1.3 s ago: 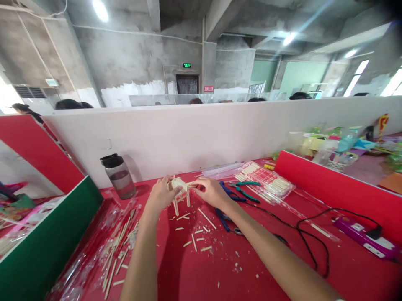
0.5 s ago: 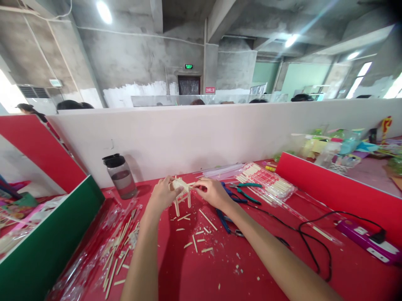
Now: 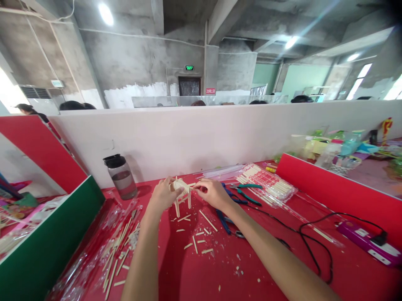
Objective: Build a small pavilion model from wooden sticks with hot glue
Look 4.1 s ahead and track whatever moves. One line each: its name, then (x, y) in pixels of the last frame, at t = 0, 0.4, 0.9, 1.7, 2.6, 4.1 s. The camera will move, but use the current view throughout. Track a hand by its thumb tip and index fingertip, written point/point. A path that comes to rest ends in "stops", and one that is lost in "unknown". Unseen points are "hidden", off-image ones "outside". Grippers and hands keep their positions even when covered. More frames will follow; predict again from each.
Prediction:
wooden stick pavilion model: (182, 192) (181, 193) (182, 193) (181, 193) (179, 194) (171, 196)
left hand: (180, 188)/(176, 182) (181, 188)/(176, 183) (181, 188)/(176, 182) (180, 188)/(176, 182) (176, 186)/(176, 183) (146, 178)/(149, 176)
right hand: (196, 190)/(193, 189) (196, 190)/(192, 189) (196, 190)/(193, 190) (195, 193)/(192, 188) (195, 188)/(193, 188) (198, 200)/(196, 202)

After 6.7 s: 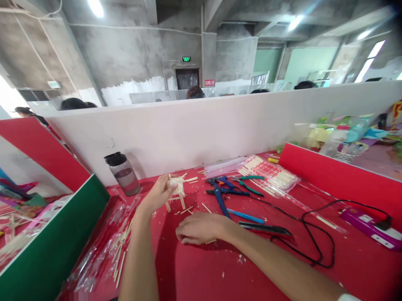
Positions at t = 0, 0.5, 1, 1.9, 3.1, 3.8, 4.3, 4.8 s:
blue hot glue gun: (220, 181) (220, 181) (216, 181) (212, 166) (202, 177) stops
right hand: (184, 242)/(184, 242) (182, 249)/(181, 247) (214, 179)/(217, 179) (216, 172)/(215, 171) (200, 180)/(205, 186) (200, 180)/(207, 187) (201, 181)/(205, 186) (199, 180)/(203, 184)

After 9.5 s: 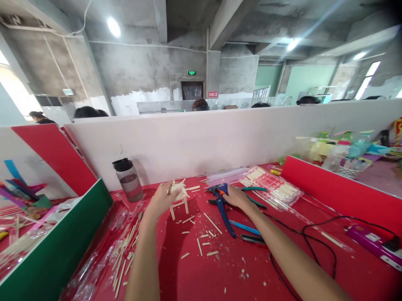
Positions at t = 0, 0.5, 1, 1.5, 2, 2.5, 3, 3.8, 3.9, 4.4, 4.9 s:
short wooden stick: (185, 256) (185, 256) (185, 254) (187, 221) (197, 195) (196, 193) (199, 189) (199, 190) (198, 190) (195, 195) (194, 194)
left hand: (179, 188)/(177, 184) (180, 189)/(177, 184) (180, 189)/(178, 187) (180, 189)/(179, 187) (183, 189)/(180, 189) (185, 190)/(184, 188) (184, 189)/(186, 186) (185, 192)/(187, 187) (185, 191)/(186, 186) (185, 190)/(181, 189) (186, 190)/(180, 190)
right hand: (225, 194)/(227, 191) (204, 221)/(202, 218) (188, 253)/(187, 252) (190, 220)/(184, 222) (200, 194)/(197, 195) (199, 195)/(196, 195) (203, 190)/(201, 191) (202, 190)/(200, 190) (201, 190)/(200, 191) (198, 197)/(197, 196) (198, 197)/(197, 197)

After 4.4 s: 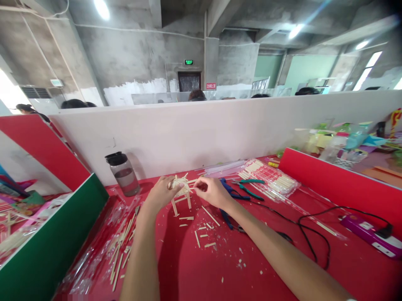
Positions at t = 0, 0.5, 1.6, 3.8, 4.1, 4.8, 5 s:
right hand: (196, 190)/(194, 190) (195, 190)/(194, 191) (193, 189)/(191, 189) (193, 190)/(195, 193) (191, 199)/(192, 196) (187, 201)/(183, 197) (186, 201)/(182, 199)

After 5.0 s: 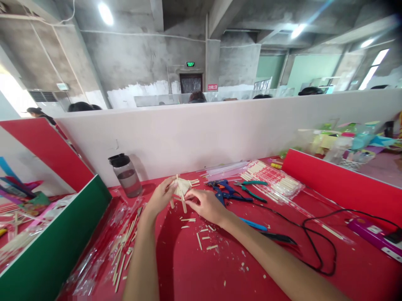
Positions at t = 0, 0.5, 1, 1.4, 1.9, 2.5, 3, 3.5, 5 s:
wooden stick pavilion model: (181, 191) (181, 191) (186, 191) (183, 193) (181, 194) (181, 195) (179, 197) (178, 198) (172, 202)
left hand: (178, 183)/(179, 177) (178, 184)/(180, 177) (183, 183)/(182, 178) (177, 185)/(180, 182) (174, 189)/(184, 181) (174, 189)/(185, 182) (173, 188)/(180, 184) (176, 189)/(179, 186) (174, 190)/(169, 192)
right hand: (187, 203)/(184, 200) (185, 201)/(183, 204) (202, 182)/(200, 180) (196, 195)/(198, 191) (186, 214)/(194, 214) (185, 210)/(192, 214) (187, 207)/(193, 211) (188, 208)/(192, 212) (198, 207)/(204, 210)

